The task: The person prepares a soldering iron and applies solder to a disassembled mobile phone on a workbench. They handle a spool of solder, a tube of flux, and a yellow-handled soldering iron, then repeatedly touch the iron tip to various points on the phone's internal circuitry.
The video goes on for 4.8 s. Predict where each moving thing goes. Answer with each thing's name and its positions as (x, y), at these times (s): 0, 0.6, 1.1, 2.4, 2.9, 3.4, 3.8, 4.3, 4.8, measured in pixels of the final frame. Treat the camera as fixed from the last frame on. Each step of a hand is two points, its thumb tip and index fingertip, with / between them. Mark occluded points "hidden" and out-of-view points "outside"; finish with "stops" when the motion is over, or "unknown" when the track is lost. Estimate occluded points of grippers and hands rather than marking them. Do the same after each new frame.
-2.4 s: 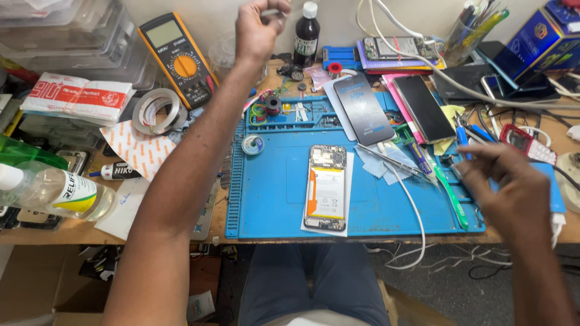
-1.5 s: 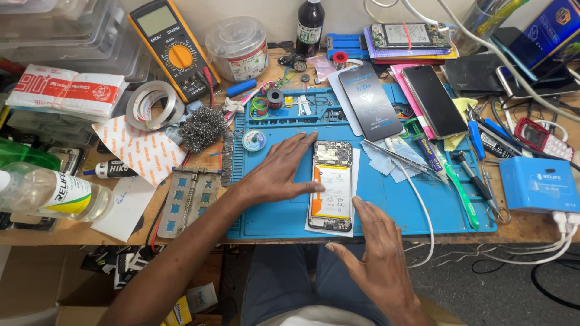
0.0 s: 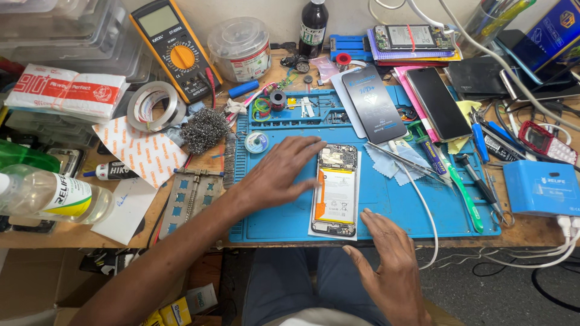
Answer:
small dark red spool of solder wire: (277, 101) (277, 101) (277, 101) (277, 101) (277, 101) (277, 101) (278, 98) (325, 156) (259, 150)
left hand: (319, 186)/(322, 142) (326, 232)/(327, 193) (329, 168)/(330, 164) (323, 253)/(339, 223) (320, 215)/(332, 185) outside (284, 105)/(293, 83) (325, 172)/(329, 137) (257, 156)/(258, 132)
right hand: (349, 250)/(365, 213) (368, 238)/(376, 206) (355, 228)/(361, 202) (363, 242)/(351, 221) (375, 228)/(369, 209) (372, 202)/(371, 185) (370, 202)/(369, 186) (337, 182)/(351, 135) (359, 170)/(348, 164)

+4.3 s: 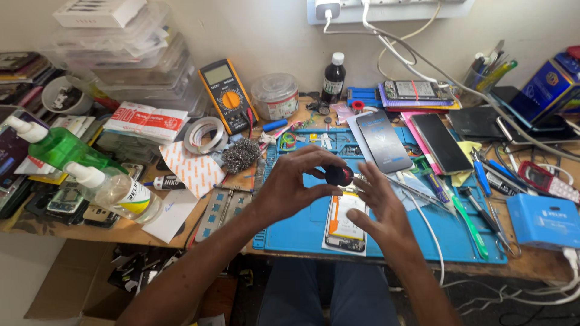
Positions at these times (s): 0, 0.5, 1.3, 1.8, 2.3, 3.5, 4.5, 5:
small dark red spool of solder wire: (338, 176) (285, 169) (296, 186) (298, 180) (291, 180) (279, 214) (293, 244) hidden
left hand: (339, 195)/(343, 164) (282, 178)/(284, 160) (283, 190)/(297, 176) (290, 188)/(293, 174) (288, 189)/(284, 178) (315, 222)/(309, 195) (307, 237)/(304, 235) (297, 245)/(293, 241)
right hand: (351, 207)/(364, 167) (371, 198)/(362, 193) (337, 205)/(338, 189) (304, 227)/(308, 202) (325, 220)/(322, 221) (368, 226)/(367, 226) (399, 248)/(400, 246) (412, 271)/(413, 263)

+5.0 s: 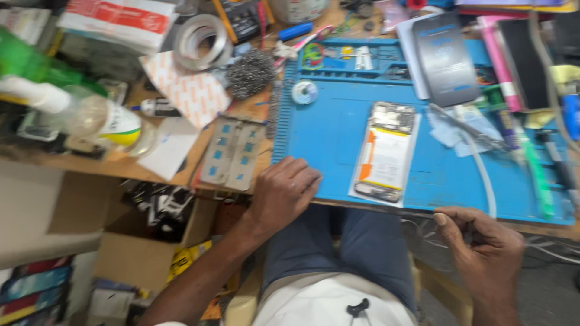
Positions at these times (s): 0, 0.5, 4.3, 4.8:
left hand: (314, 183)/(310, 179) (293, 179)/(292, 170) (280, 176)/(280, 171) unknown
right hand: (438, 216)/(440, 209) outside outside outside

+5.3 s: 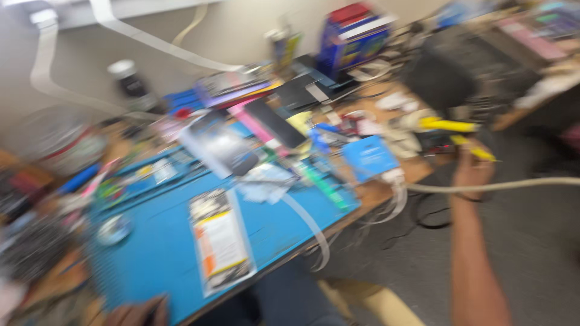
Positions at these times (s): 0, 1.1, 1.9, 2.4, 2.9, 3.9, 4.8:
small dark red spool of solder wire: hidden (155, 313) (168, 310) (168, 312) (189, 303) stops
purple flux syringe with green plunger: hidden hidden (347, 153) (295, 229) stops
right hand: (467, 130)/(466, 127) (294, 166)/(294, 156) (341, 160)/(349, 131) (292, 234)/(324, 204) (293, 231)/(322, 203) (294, 229)/(323, 203) (297, 224)/(329, 198)

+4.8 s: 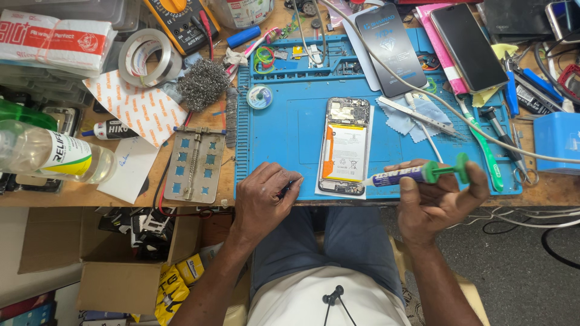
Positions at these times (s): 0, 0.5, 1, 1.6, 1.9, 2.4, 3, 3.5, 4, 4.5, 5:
small dark red spool of solder wire: (284, 190) (286, 192) hidden hidden hidden hidden (285, 203) (278, 185) (277, 180) (288, 171) (294, 171)
purple flux syringe with green plunger: (410, 176) (419, 93) (402, 98) (400, 102) (400, 102) (398, 102) (469, 131) (470, 144) stops
left hand: (299, 181)/(296, 180) (300, 184)/(296, 181) (302, 193)/(299, 190) (303, 200)/(299, 196) (304, 201)/(300, 197) (303, 201)/(301, 196) (301, 191)/(299, 188) (297, 177)/(295, 173) (298, 171)/(296, 168) (307, 164)/(305, 162) (320, 166)/(318, 158)
right hand: (411, 175)/(470, 166) (412, 101)/(474, 70) (396, 113)/(447, 85) (396, 122)/(445, 93) (396, 123)/(445, 94) (397, 122)/(445, 94) (467, 127)/(521, 83) (337, 186)/(376, 137) (350, 179)/(368, 113) (392, 179)/(371, 113) (347, 179)/(347, 159)

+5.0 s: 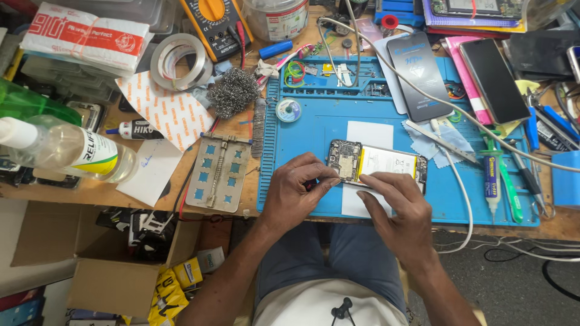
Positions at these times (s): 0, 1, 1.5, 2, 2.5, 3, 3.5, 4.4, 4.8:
small dark red spool of solder wire: (311, 184) (274, 184) (299, 190) (290, 202) hidden hidden hidden hidden hidden
slim yellow-handled soldering iron: hidden outside outside (510, 246) (386, 238) (371, 230) (369, 231) stops
left hand: (337, 181)/(335, 174) (296, 179)/(296, 172) (316, 181)/(315, 177) (304, 194)/(301, 190) (302, 195)/(297, 194) (307, 195)/(301, 193) stops
right hand: (363, 196)/(365, 177) outside unknown

